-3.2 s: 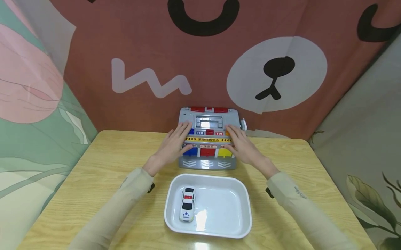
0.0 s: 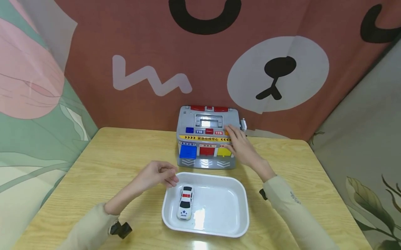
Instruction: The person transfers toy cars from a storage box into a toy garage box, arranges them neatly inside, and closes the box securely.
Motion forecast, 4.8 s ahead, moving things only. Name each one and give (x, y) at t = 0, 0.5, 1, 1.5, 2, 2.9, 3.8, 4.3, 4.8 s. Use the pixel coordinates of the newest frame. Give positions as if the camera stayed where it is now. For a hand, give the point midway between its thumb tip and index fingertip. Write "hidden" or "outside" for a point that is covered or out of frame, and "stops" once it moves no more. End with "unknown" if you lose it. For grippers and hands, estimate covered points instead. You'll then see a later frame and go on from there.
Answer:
white toy police car: (185, 201) (185, 201) (189, 203) (196, 203) (204, 194) (176, 177) (163, 164) (170, 164) (179, 164)
left hand: (178, 173) (187, 197) (192, 202) (198, 204) (202, 197) (172, 180) (160, 167) (167, 168) (176, 167)

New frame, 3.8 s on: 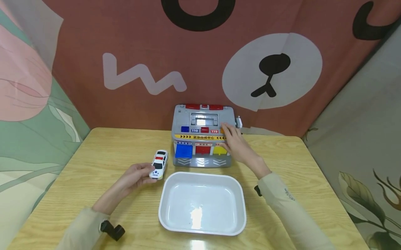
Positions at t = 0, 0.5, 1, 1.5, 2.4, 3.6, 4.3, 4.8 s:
white toy police car: (159, 164) (165, 164) (175, 164) (179, 164) (183, 164) (184, 162) (184, 160) hidden
left hand: (156, 168) (162, 168) (172, 166) (176, 165) (181, 165) (183, 164) (177, 155) (180, 151)

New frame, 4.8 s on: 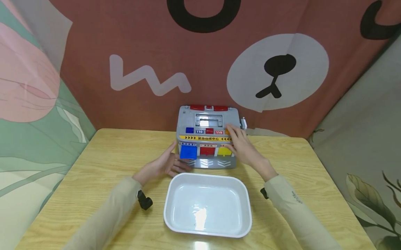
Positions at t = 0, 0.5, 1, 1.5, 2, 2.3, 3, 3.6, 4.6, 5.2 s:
left hand: (184, 151) (183, 148) (185, 147) (178, 147) (175, 143) (174, 135) (195, 132) (197, 135) (199, 139) (198, 135)

